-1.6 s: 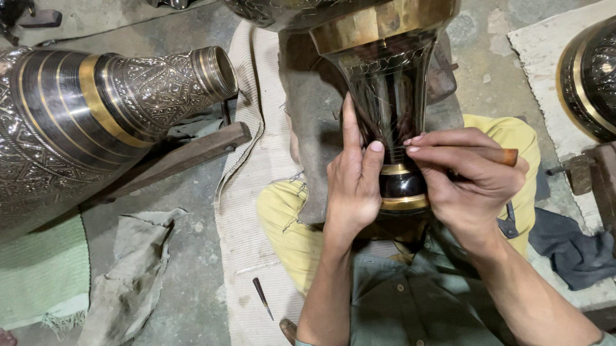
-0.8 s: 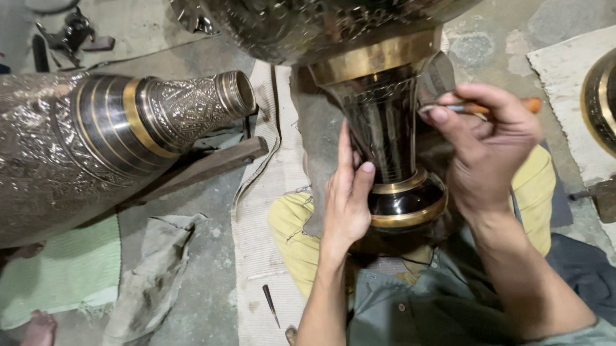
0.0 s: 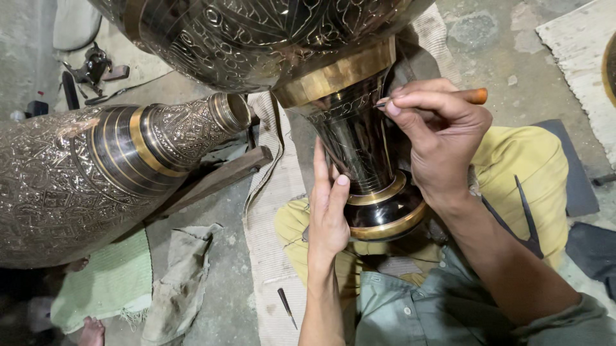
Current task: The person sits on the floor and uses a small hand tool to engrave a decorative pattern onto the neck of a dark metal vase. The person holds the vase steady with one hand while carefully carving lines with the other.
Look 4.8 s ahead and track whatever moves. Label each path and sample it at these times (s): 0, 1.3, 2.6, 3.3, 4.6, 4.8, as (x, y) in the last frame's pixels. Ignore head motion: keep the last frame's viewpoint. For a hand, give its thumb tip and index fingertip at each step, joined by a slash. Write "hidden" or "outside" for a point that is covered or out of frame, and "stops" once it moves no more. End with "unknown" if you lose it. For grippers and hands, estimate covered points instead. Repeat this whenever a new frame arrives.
wooden-handled engraving tool: (433, 99) (436, 103) (440, 117) (430, 138) (346, 116) (342, 114)
right hand: (389, 105)/(398, 103) (393, 108)/(403, 121) (395, 122)/(403, 140) (390, 139)/(387, 155) (323, 127)/(305, 129) (324, 123)/(304, 131)

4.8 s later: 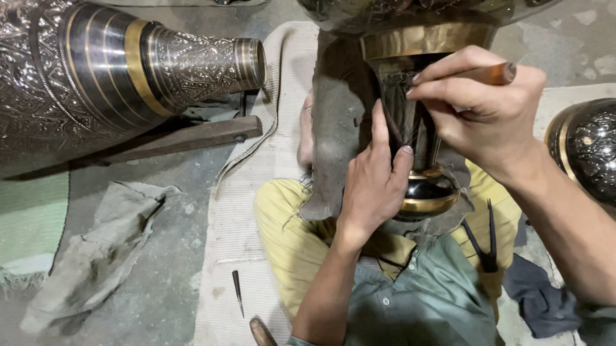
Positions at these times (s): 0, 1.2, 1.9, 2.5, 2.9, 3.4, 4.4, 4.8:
wooden-handled engraving tool: (462, 79) (465, 79) (461, 75) (463, 76) (469, 77) (471, 82) (478, 84) (481, 81)
right hand: (427, 87)/(415, 86) (432, 83)/(417, 93) (431, 90)/(417, 96) (440, 99)/(424, 102) (443, 100)/(430, 103) (455, 103)/(438, 109) (452, 111)/(441, 115) (452, 111)/(445, 117)

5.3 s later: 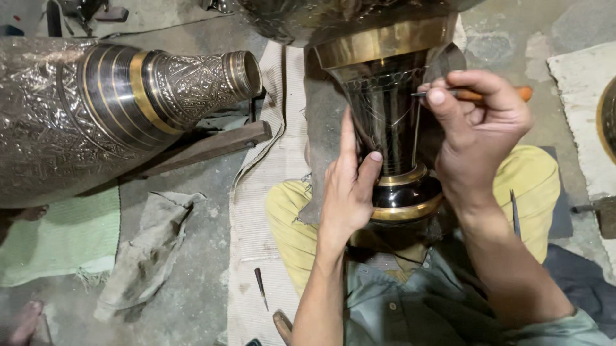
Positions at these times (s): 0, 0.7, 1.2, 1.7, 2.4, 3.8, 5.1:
wooden-handled engraving tool: (470, 94) (477, 92) (473, 95) (471, 98) (467, 108) (460, 122) (429, 79)
left hand: (373, 156)/(347, 101) (380, 142)/(345, 107) (378, 130)/(339, 107) (379, 125)/(341, 100) (378, 127)/(340, 102) (374, 131)/(344, 98) (372, 147)/(343, 93)
right hand: (433, 87)/(449, 81) (434, 88)/(440, 88) (432, 92)/(437, 96) (428, 95)/(434, 100) (424, 102)/(428, 111) (419, 115)/(420, 119) (394, 91)/(379, 95)

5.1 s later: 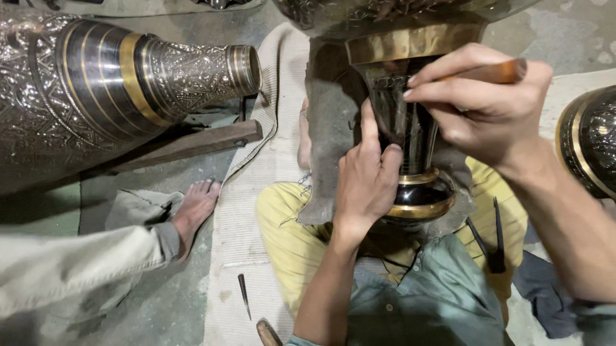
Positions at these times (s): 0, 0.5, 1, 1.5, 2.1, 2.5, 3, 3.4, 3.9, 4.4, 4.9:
wooden-handled engraving tool: (467, 79) (446, 70) (451, 72) (466, 75) (472, 79) (475, 79) (484, 85) (487, 86) (492, 91) (499, 99) (501, 97)
right hand: (428, 90)/(416, 91) (419, 87)/(400, 91) (420, 87)/(408, 92) (428, 90)/(419, 96) (427, 92)/(420, 95) (429, 97)/(424, 92) (432, 96)/(427, 96) (444, 98)/(432, 103) (449, 108)/(439, 106) (456, 95)/(463, 100) (462, 89)/(471, 83)

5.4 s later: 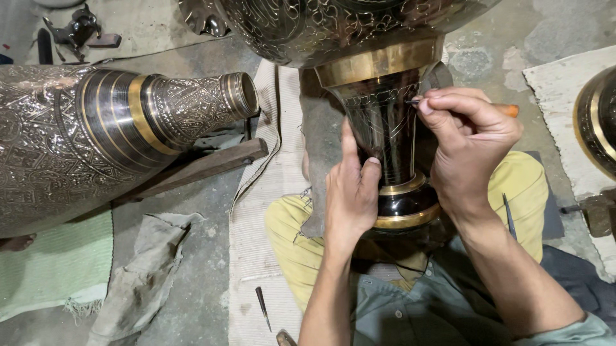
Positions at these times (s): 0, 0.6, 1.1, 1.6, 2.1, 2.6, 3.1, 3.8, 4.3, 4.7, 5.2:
wooden-handled engraving tool: (464, 107) (459, 110) (455, 113) (454, 117) (453, 121) (452, 125) (450, 123) (423, 90) (426, 88) (427, 89) (432, 87)
right hand: (424, 102)/(429, 103) (418, 103)/(423, 108) (415, 107)/(416, 115) (413, 111)/(415, 118) (414, 121)/(415, 126) (415, 121)/(413, 125) (410, 116)/(406, 128) (385, 103)/(377, 110) (395, 104)/(383, 111) stops

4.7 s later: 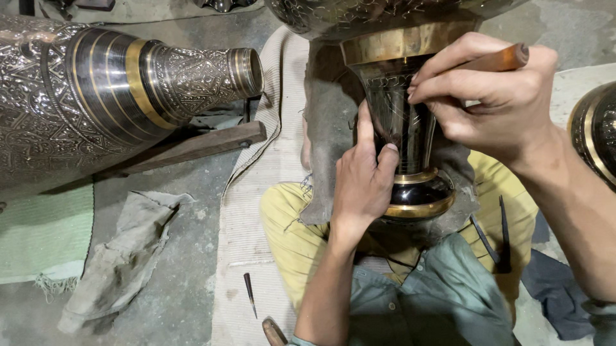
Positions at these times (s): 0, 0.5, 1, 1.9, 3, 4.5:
wooden-handled engraving tool: (469, 70) (474, 69) (480, 72) (487, 79) (489, 92) (483, 102)
right hand: (426, 85)/(416, 89) (428, 85)/(420, 90) (435, 84)/(426, 91) (447, 95)/(439, 101) (439, 82)/(442, 98) (432, 94)/(433, 115)

